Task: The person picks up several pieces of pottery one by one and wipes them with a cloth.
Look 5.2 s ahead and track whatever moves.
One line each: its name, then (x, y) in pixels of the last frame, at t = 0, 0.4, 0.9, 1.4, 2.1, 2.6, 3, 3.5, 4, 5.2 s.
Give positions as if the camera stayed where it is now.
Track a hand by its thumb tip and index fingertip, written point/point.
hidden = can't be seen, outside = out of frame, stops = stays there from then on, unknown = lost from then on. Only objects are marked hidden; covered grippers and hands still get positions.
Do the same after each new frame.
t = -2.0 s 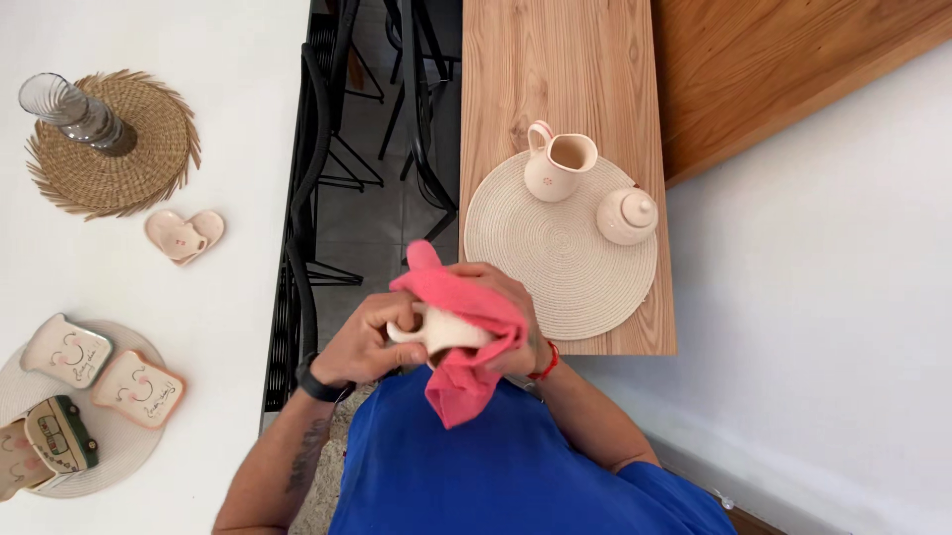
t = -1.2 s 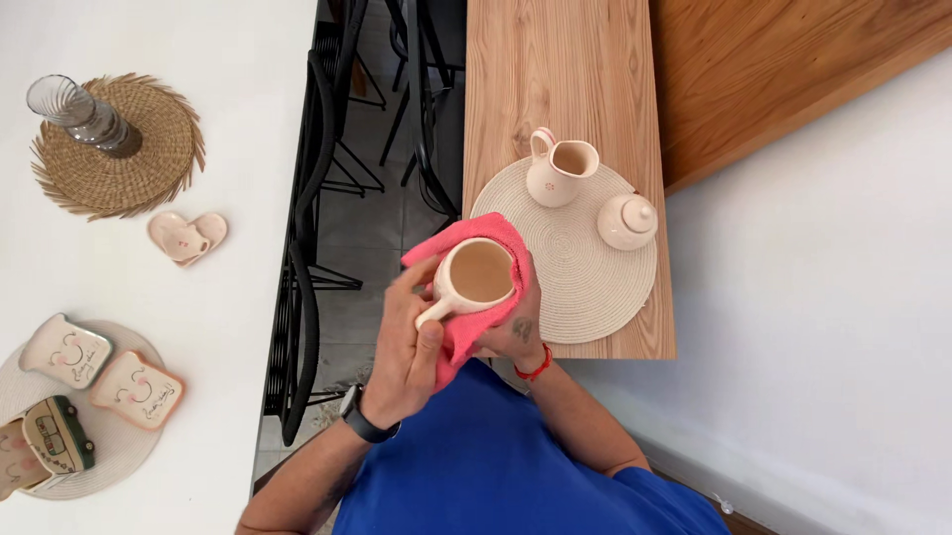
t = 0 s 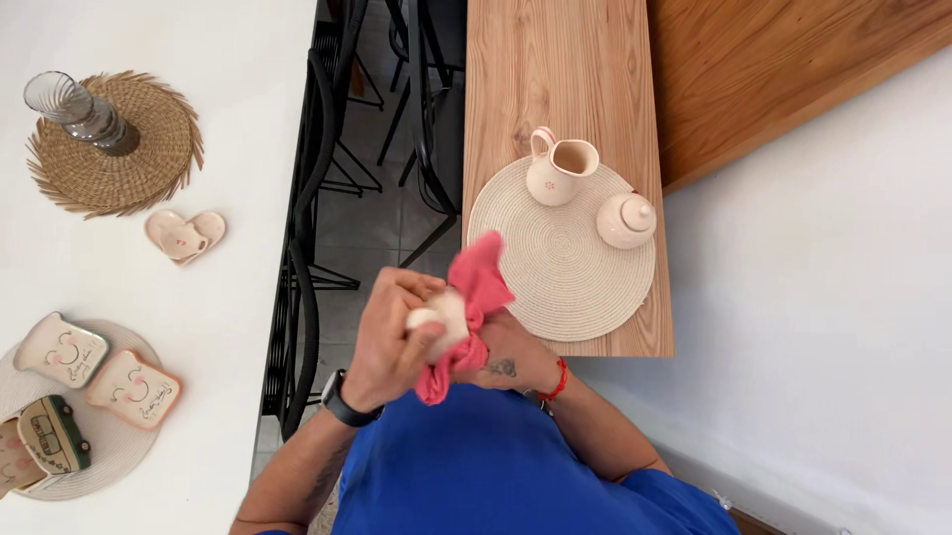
pink cloth: (473, 305) (481, 311) (462, 301) (456, 293) (469, 323) (457, 327) (443, 267) (522, 265) (519, 317) (611, 362)
cream ceramic mug: (445, 320) (448, 317) (427, 311) (417, 297) (449, 344) (441, 357) (456, 306) (483, 278) (491, 272) (583, 229)
left hand: (435, 320)/(419, 313) (466, 349)/(436, 339) (419, 328)/(409, 342) (393, 300)/(410, 324) (451, 336)/(422, 361) (450, 321)/(422, 338) (478, 351)/(447, 365) (482, 317)/(446, 330) (481, 314)/(451, 327) (553, 248)/(545, 283)
right hand: (436, 370)/(445, 347) (454, 372)/(457, 359) (439, 346)/(465, 350) (471, 283)/(464, 295) (448, 341)/(451, 324) (439, 338)/(448, 328) (449, 300)/(445, 288) (483, 266)/(490, 241) (496, 285)/(504, 280) (620, 341)/(627, 308)

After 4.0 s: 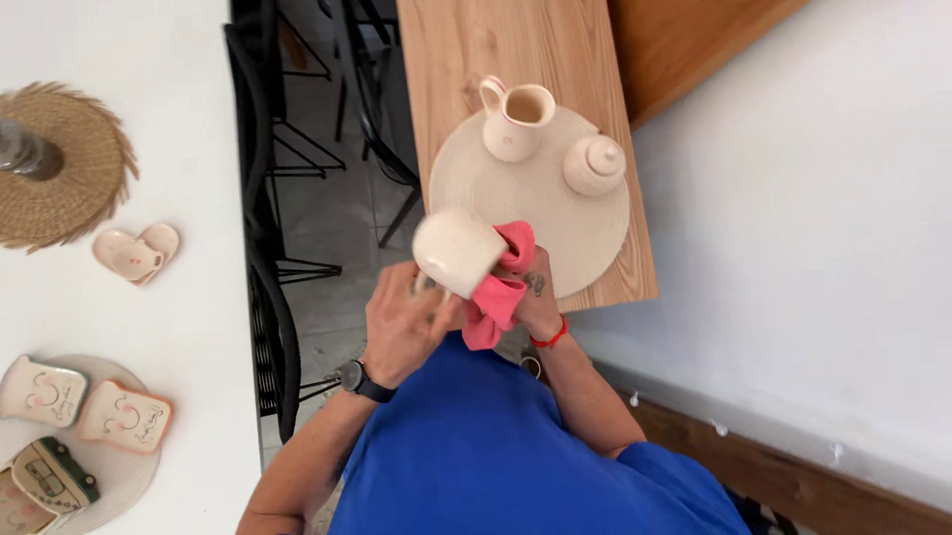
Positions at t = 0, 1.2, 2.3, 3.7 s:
pink cloth: (498, 290) (599, 318) (574, 313) (444, 354)
cream ceramic mug: (458, 253) (542, 191) (496, 183) (500, 177)
left hand: (458, 295)/(431, 311) (525, 210)/(523, 246) (478, 202)/(473, 220) (200, 316)/(207, 317)
right hand: (469, 262)/(477, 255) (605, 296)/(608, 260) (591, 253)/(567, 258) (382, 339)/(400, 339)

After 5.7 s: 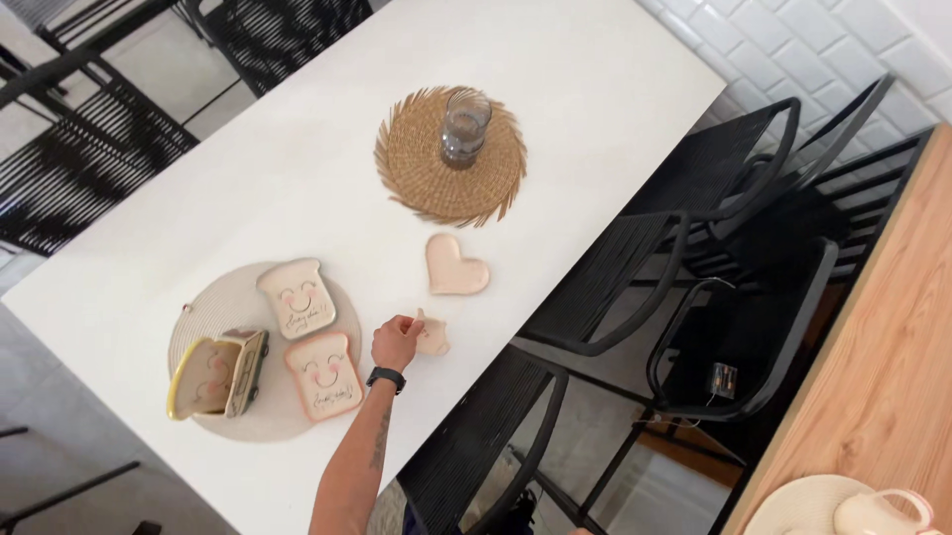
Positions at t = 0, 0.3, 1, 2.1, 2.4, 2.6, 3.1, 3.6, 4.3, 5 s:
heart-shaped plate: (452, 269) (452, 269) (452, 269) (462, 257) (471, 264) (507, 297) outside outside outside outside
left hand: (425, 319)/(418, 323) (418, 331)/(410, 335) (419, 325)/(412, 326) (432, 266)/(430, 269) (440, 271)/(437, 265) (468, 299)/(464, 291) (596, 480)/(594, 470) outside outside outside

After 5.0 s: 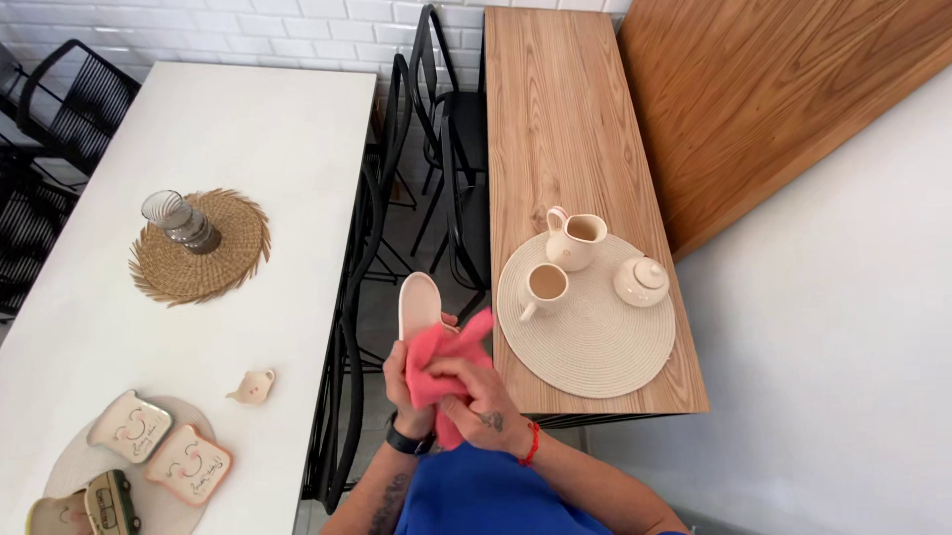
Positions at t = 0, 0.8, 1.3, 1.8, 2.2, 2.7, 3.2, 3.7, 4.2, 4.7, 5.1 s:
pink cloth: (445, 369) (446, 349) (445, 360) (438, 345) (452, 335) (453, 349) (464, 351) (489, 366) (469, 378) (468, 371) (454, 373)
heart-shaped plate: (424, 320) (430, 322) (414, 331) (425, 317) (435, 321) (422, 309) (437, 319) (472, 338) (450, 321) (452, 327) (439, 323)
left hand: (401, 346)/(443, 345) (432, 365)/(444, 324) (398, 358)/(430, 314) (422, 359)/(443, 308) (448, 365)/(442, 285) (417, 337)/(435, 289) (423, 352)/(450, 303) (463, 369)/(494, 316) (433, 341)/(470, 322) (430, 355)/(459, 330) (424, 358)/(460, 337)
right hand: (438, 387)/(429, 363) (441, 372)/(431, 342) (453, 382)/(434, 342) (437, 362)/(426, 330) (447, 353)/(435, 325) (451, 374)/(430, 364) (474, 368)/(450, 348) (490, 372)/(483, 324) (474, 393)/(447, 387) (475, 388)/(448, 352) (443, 397)/(431, 359)

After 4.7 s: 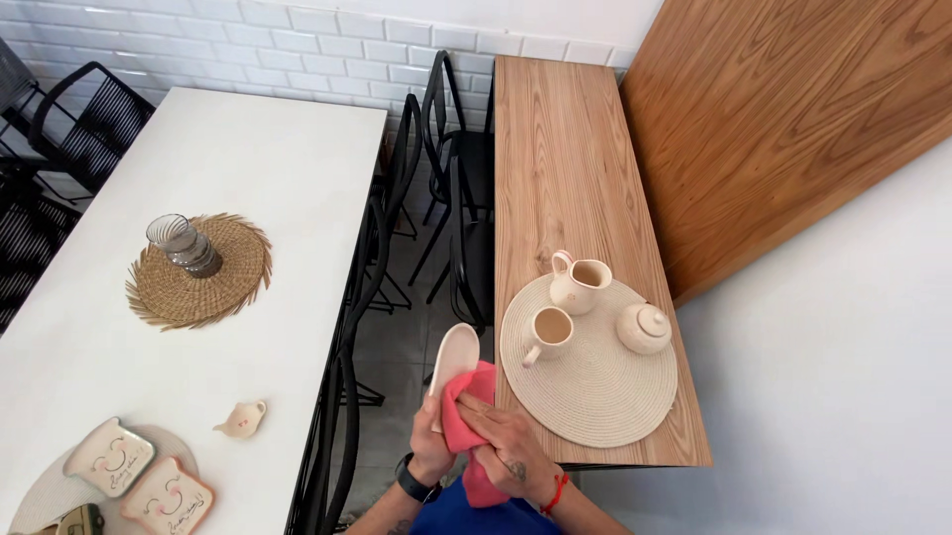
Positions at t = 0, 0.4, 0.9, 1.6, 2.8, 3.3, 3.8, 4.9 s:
pink cloth: (472, 419) (458, 422) (462, 436) (462, 433) (632, 520) (637, 476) (641, 463) (646, 474)
heart-shaped plate: (455, 370) (443, 367) (442, 371) (428, 372) (593, 428) (597, 396) (594, 389) (595, 385)
left hand: (433, 399)/(461, 374) (426, 402)/(463, 381) (415, 416)/(464, 361) (428, 414)/(455, 370) (555, 444)/(552, 452) (563, 416)/(538, 430) (552, 411)/(535, 426) (563, 423)/(545, 433)
right hand: (478, 437)/(452, 399) (446, 448)/(435, 406) (446, 452)/(444, 396) (439, 457)/(433, 423) (620, 455)/(612, 454) (625, 421)/(622, 414) (622, 410)/(620, 408) (623, 418)/(627, 426)

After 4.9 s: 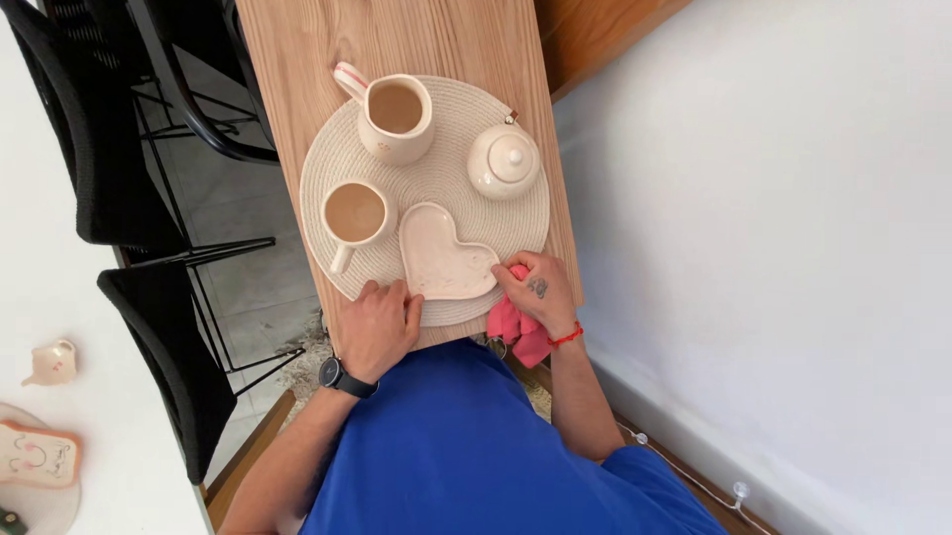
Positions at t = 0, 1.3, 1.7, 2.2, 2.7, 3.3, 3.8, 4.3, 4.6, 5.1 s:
pink cloth: (518, 324) (463, 387) (402, 405) (328, 414) (303, 382) (312, 342) (306, 355) (265, 365) (271, 393) (258, 445)
small teapot-shaped dish: (52, 363) (52, 363) (52, 363) (52, 363) (52, 363) (88, 346) (77, 355) (110, 461) (184, 424) (158, 438)
left hand: (421, 297)/(402, 311) (441, 395)/(446, 344) (383, 397)/(374, 397) (283, 404)/(282, 399) (135, 365)/(124, 360) (128, 343)/(64, 331) (130, 346)/(73, 337) (195, 432)/(135, 381) (250, 433)/(184, 363) (216, 397)/(199, 335)
right hand: (493, 269)/(500, 274) (468, 329)/(451, 320) (409, 328)/(396, 333) (319, 403)/(314, 360) (306, 360)/(303, 346) (302, 331)/(304, 291) (296, 355)/(301, 302) (260, 336)/(247, 324) (253, 379)/(240, 342) (199, 415)/(215, 380)

